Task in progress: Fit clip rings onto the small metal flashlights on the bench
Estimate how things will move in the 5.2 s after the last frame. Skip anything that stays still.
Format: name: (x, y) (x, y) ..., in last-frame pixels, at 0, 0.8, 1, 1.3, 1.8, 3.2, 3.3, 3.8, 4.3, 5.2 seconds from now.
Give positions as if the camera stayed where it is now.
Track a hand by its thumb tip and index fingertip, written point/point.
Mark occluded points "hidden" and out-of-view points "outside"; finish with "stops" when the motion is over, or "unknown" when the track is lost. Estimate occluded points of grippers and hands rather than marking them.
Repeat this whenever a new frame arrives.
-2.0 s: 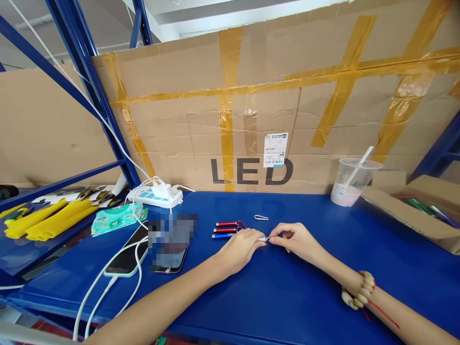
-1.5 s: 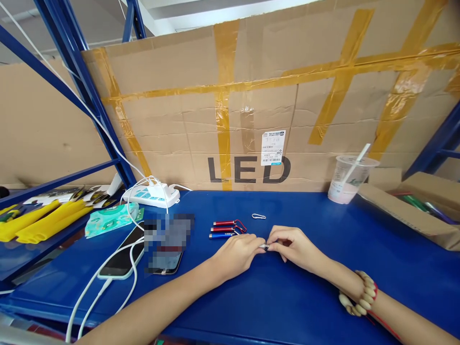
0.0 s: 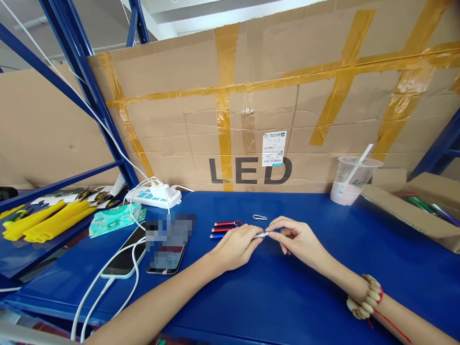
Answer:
small silver flashlight: (259, 235) (253, 228) (256, 233) (260, 235) (263, 249) (259, 236) (260, 236) (258, 233) (258, 232) (259, 236)
small metal split ring: (265, 234) (266, 227) (263, 231) (264, 236) (267, 250) (263, 237) stops
left hand: (261, 239)/(264, 238) (256, 230)/(254, 234) (258, 235)/(256, 237) (261, 237)/(260, 236) (264, 252)/(262, 252) (261, 237)/(264, 236) (261, 237)/(264, 237) (258, 234)/(262, 231) (258, 233)/(259, 232) (260, 236)/(263, 236)
right hand: (267, 232)/(266, 233) (269, 227)/(267, 227) (267, 231)/(265, 231) (267, 237)/(265, 237) (266, 248)/(269, 249) (263, 239)/(266, 242) (263, 239)/(266, 242) (262, 236)/(264, 233) (270, 235)/(265, 232) (269, 237)/(266, 236)

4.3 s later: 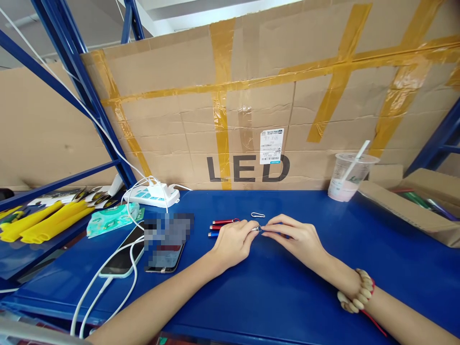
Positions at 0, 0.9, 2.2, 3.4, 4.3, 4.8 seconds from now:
small silver flashlight: (256, 229) (257, 233) (258, 234) (257, 234) (258, 235) (260, 243)
small metal split ring: (260, 230) (261, 233) (262, 235) (261, 236) (261, 236) (263, 244)
left hand: (256, 230)/(257, 229) (258, 233)/(261, 232) (258, 236)/(262, 235) (256, 236)/(261, 236) (255, 237)/(261, 237) (259, 245)/(259, 247)
right hand: (268, 231)/(263, 229) (266, 233)/(263, 232) (266, 235)/(265, 236) (265, 236)/(264, 236) (266, 236)/(266, 236) (264, 242)/(268, 254)

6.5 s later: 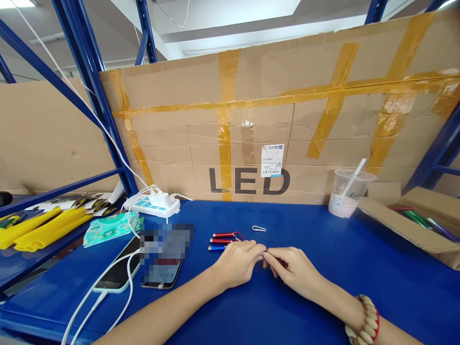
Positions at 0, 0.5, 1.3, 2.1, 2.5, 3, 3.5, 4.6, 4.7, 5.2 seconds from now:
right hand: (264, 252)/(268, 270) (265, 249)/(265, 241) (270, 249)/(266, 244) (271, 249)/(267, 247) (272, 249)/(267, 247) (271, 251)/(268, 249) (271, 250)/(266, 250) stops

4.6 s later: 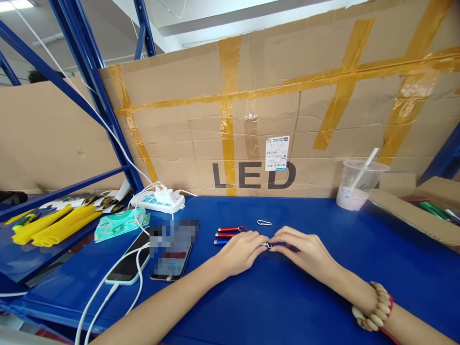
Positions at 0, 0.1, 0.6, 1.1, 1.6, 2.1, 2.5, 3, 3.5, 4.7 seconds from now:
left hand: (265, 246)/(269, 245) (266, 247)/(269, 245) (266, 247)/(269, 244) (266, 249)/(268, 246) (266, 249)/(268, 247) (266, 249)/(272, 249) (267, 254)/(272, 255) (268, 253)/(277, 247) (268, 245)/(276, 243) (266, 243)/(272, 238)
right hand: (275, 247)/(271, 244) (276, 247)/(271, 244) (274, 247)/(271, 244) (274, 249)/(271, 246) (273, 249)/(271, 247) (274, 246)/(275, 248) (272, 250)/(275, 252) (272, 252)/(274, 254) (270, 246)/(274, 252) (273, 237)/(273, 243)

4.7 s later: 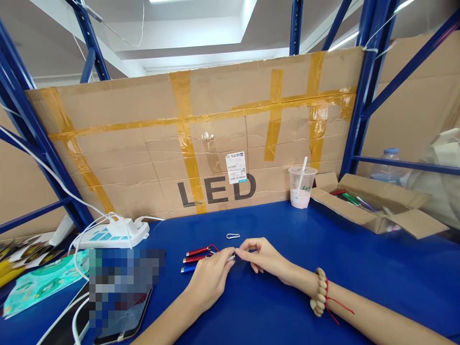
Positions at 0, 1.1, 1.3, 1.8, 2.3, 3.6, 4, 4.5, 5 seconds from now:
small silver flashlight: (231, 258) (236, 266) (234, 264) (231, 257) (229, 263) (225, 253) (220, 247) (225, 239) (242, 241)
small metal split ring: (234, 255) (242, 264) (240, 262) (233, 258) (234, 263) (231, 250) (228, 244) (229, 238) (245, 242)
left hand: (231, 259)/(237, 253) (238, 272)/(242, 264) (237, 269)/(241, 261) (228, 261)/(234, 258) (233, 262)/(238, 265) (226, 253)/(230, 250) (221, 248)/(222, 243) (226, 239)/(227, 238) (240, 243)/(244, 241)
right hand: (235, 252)/(238, 257) (233, 246)/(239, 258) (235, 245)/(242, 259) (231, 267)/(240, 266) (233, 265)/(236, 263) (234, 254)/(228, 251) (229, 246)/(225, 245) (230, 238)/(226, 237) (246, 246)/(242, 243)

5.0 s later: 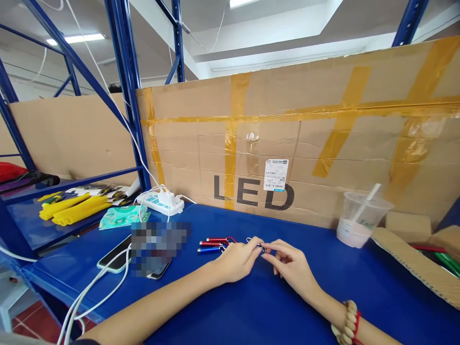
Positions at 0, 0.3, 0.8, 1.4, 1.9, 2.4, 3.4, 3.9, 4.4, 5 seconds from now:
small silver flashlight: (259, 248) (256, 253) (258, 260) (261, 265) (260, 267) (258, 262) (262, 267) (260, 262) (265, 271) (266, 267)
small metal split ring: (263, 250) (260, 255) (261, 262) (266, 266) (265, 267) (264, 262) (265, 267) (264, 263) (267, 272) (271, 269)
left hand: (258, 249)/(262, 249) (257, 254)/(263, 255) (260, 257)/(262, 263) (264, 267)/(270, 267) (262, 272)/(267, 267) (261, 268)/(263, 262) (261, 269)/(261, 268) (259, 264)/(262, 261) (264, 274)/(269, 269) (267, 271)/(273, 266)
right hand: (263, 254)/(259, 249) (262, 258)/(259, 254) (261, 264)/(259, 261) (266, 267)/(267, 265) (263, 270)/(267, 269) (266, 261)/(268, 265) (265, 265)/(273, 287) (263, 259)/(268, 279) (266, 265)/(274, 291) (269, 263)/(274, 287)

